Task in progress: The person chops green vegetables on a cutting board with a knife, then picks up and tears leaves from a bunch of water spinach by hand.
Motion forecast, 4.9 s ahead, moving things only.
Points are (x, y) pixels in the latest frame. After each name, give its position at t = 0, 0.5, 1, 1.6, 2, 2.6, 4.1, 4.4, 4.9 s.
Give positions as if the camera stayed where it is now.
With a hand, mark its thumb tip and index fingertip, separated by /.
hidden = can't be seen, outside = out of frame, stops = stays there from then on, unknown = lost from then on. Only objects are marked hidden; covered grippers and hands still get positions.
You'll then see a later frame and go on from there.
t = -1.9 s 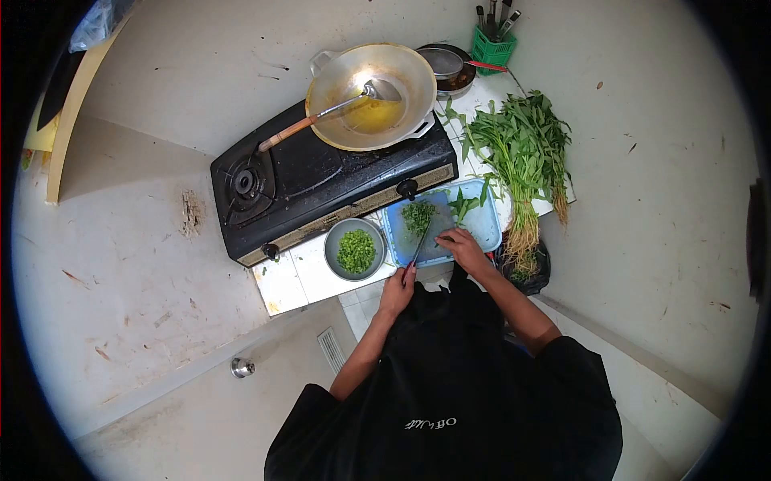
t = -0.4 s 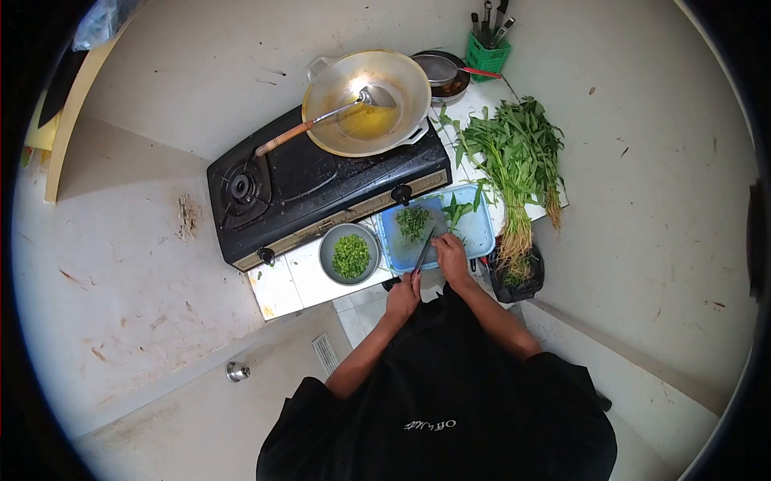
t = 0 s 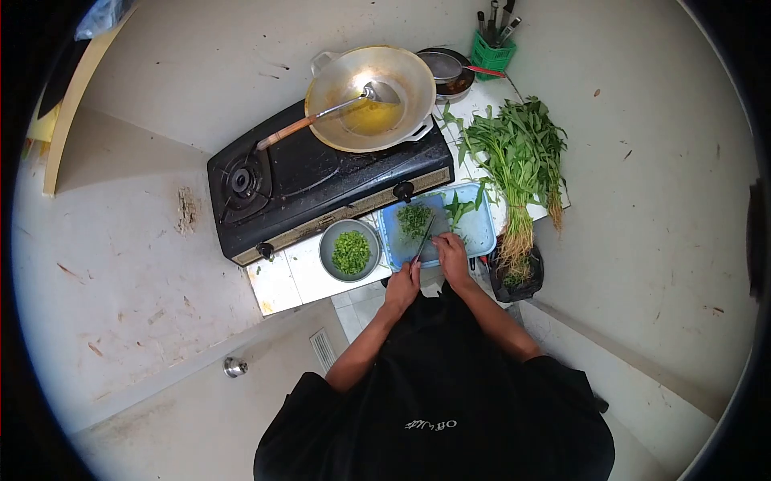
left hand: (417, 262)/(410, 265) (419, 271)/(413, 276) (417, 276)/(409, 281) (418, 275)/(412, 280) (425, 261)/(417, 265) (416, 261)/(409, 266) (421, 267)/(414, 272) (425, 256)/(418, 261) (418, 260)/(411, 265)

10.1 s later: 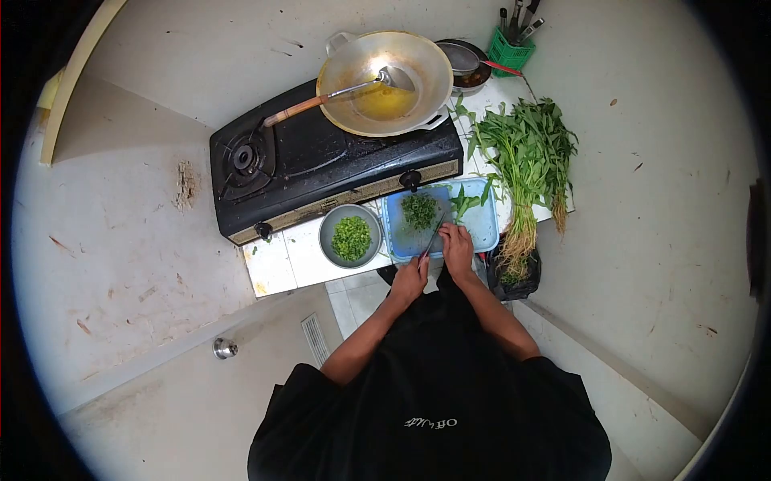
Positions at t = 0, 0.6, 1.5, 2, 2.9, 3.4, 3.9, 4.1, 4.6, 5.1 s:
small kitchen knife: (431, 242) (428, 240) (430, 246) (427, 245) (428, 230) (426, 232) (429, 233) (427, 231) (414, 236) (425, 234)
loose water spinach leaves: (463, 202) (463, 202) (463, 202) (463, 202) (461, 200) (467, 196) (462, 200) (459, 199) (461, 201) (442, 229)
left hand: (426, 256)/(418, 261) (423, 253)/(415, 254) (427, 257)/(421, 260) (423, 255)/(416, 260) (432, 247)/(426, 253) (429, 243)/(425, 253) (433, 249)/(428, 255) (429, 246)/(424, 253) (412, 247)/(405, 254) (418, 249)/(410, 253)
right hand: (445, 231)/(445, 226) (442, 234)/(445, 221) (444, 239)/(448, 221) (444, 232)/(450, 214) (469, 207)/(468, 204) (477, 187)/(476, 186) (470, 192)/(470, 194) (463, 197)/(466, 199) (465, 198)/(469, 197) (442, 230)/(448, 230)

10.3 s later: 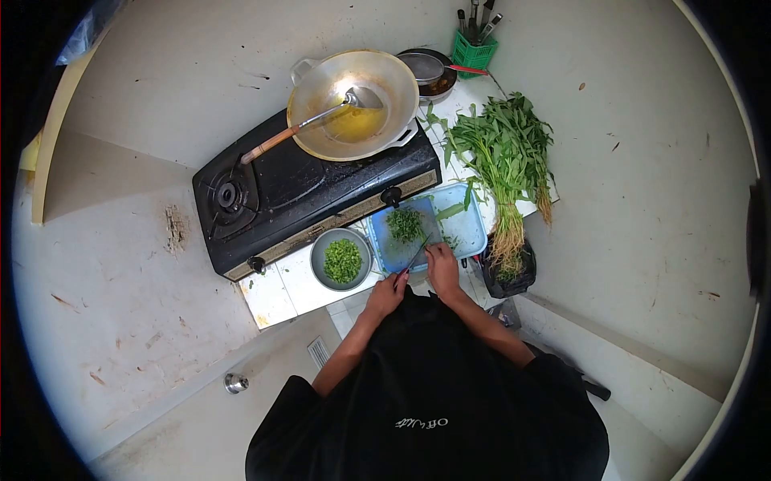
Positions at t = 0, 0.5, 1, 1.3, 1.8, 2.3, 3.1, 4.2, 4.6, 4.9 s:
small kitchen knife: (413, 259) (406, 255) (405, 249) (407, 248) (411, 252) (404, 247) (403, 246) (409, 251) (413, 252) (415, 245)
loose water spinach leaves: (426, 243) (428, 237) (432, 240) (432, 238) (443, 238) (426, 234) stops
right hand: (428, 252)/(429, 245) (430, 244)/(430, 234) (438, 232)/(432, 229) (441, 227)/(433, 226) (443, 229)/(444, 223) (429, 232)/(425, 226) stops

